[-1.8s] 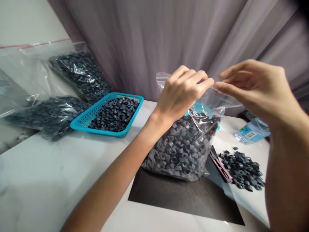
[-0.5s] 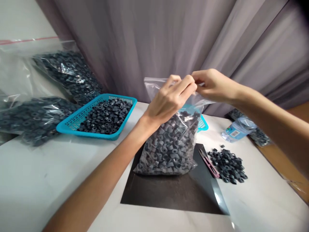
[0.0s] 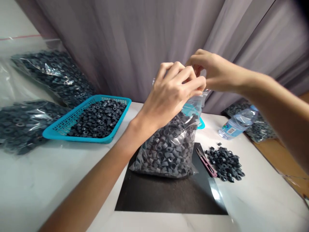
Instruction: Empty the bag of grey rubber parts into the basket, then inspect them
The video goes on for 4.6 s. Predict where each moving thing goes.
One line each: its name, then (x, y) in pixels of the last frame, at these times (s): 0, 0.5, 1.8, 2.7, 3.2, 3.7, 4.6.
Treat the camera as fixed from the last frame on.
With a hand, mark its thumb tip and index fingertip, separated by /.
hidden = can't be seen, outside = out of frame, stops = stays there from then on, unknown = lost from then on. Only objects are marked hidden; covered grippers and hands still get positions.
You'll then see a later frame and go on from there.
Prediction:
clear zip bag of grey rubber parts: (170, 137) (183, 142) (186, 150) (186, 154) (186, 155) (186, 156) (189, 151)
left hand: (201, 90)/(201, 91) (195, 133)/(184, 93) (166, 178)/(158, 141) (169, 183)/(158, 143) (170, 184)/(160, 143) unknown
right hand: (190, 88)/(189, 82) (194, 121)/(193, 121) (200, 164)/(173, 161) (172, 168)/(182, 163) (180, 178)/(173, 176) (174, 172)/(171, 176) (193, 139)/(192, 138)

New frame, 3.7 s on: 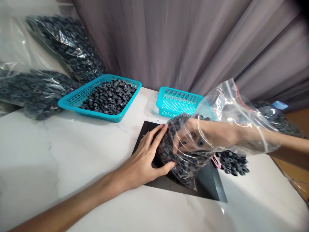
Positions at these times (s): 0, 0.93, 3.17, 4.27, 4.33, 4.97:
clear zip bag of grey rubber parts: (194, 139) (198, 135) hidden (172, 122) (175, 121) (195, 113)
right hand: (181, 152)/(177, 156) (207, 121)/(204, 122) (235, 142)/(228, 140) (209, 110)/(200, 113) (212, 110)/(204, 114) (273, 68)/(242, 93)

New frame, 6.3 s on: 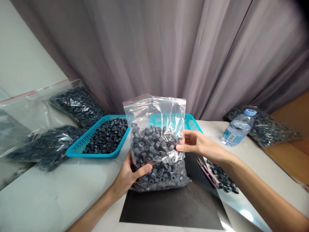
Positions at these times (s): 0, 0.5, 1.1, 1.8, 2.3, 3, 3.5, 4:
clear zip bag of grey rubber parts: (157, 145) (159, 146) (160, 146) (161, 147) (162, 148) (165, 151) (167, 154) (181, 163)
left hand: (152, 161)/(144, 147) (148, 161)/(143, 149) (143, 158)/(145, 146) (145, 157)/(148, 147) (151, 162)/(148, 147) (160, 177)/(150, 152) (159, 180)/(151, 152) (174, 164)/(164, 145)
right hand: (178, 150)/(184, 145) (178, 148)/(184, 146) (178, 143)/(184, 148) (178, 142)/(185, 150) (178, 143)/(185, 148) (188, 143)/(185, 136) (186, 145)/(182, 141) (204, 150)/(191, 138)

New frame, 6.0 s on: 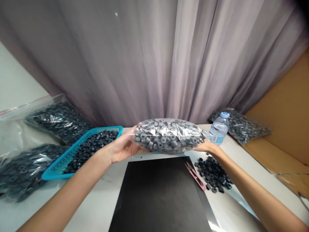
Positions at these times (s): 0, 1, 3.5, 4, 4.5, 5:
clear zip bag of grey rubber parts: (168, 136) (160, 123) (158, 119) (159, 119) (160, 115) (159, 116)
left hand: (144, 127)/(152, 129) (145, 110)/(147, 108) (150, 98)/(151, 94) (161, 111)/(152, 102) (162, 104)/(153, 97) (159, 103)/(152, 98)

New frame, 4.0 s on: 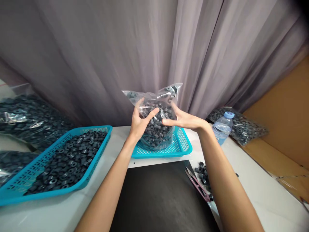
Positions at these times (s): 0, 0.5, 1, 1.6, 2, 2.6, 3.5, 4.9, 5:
left hand: (159, 110)/(147, 98) (160, 102)/(149, 92) (157, 100)/(147, 93) (158, 98)/(147, 93) (153, 109)/(146, 102) (149, 108)/(147, 107) (143, 103)/(140, 100) (135, 94)/(139, 89) (136, 94)/(140, 89)
right hand: (163, 119)/(158, 100) (162, 103)/(156, 105) (162, 97)/(154, 99) (163, 94)/(153, 94) (169, 92)/(157, 94) (166, 95)/(156, 98) (169, 92)/(165, 92) (166, 95)/(164, 98) (166, 96)/(164, 100)

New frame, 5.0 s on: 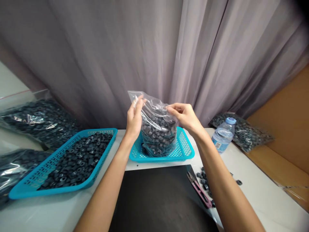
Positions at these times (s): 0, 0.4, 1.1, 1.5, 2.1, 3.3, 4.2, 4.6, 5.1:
left hand: (142, 100)/(145, 96) (146, 101)/(149, 98) (142, 100)/(145, 98) (141, 101)/(144, 99) (140, 101)/(143, 100) (142, 100)/(145, 102) (142, 100)/(145, 103) stops
right hand: (169, 102)/(167, 105) (169, 105)/(167, 108) (180, 96)/(180, 99) (172, 103)/(171, 106) (171, 99)/(175, 101) (170, 88)/(172, 99) (162, 84)/(164, 100) (163, 103)/(165, 105) (162, 102)/(163, 104)

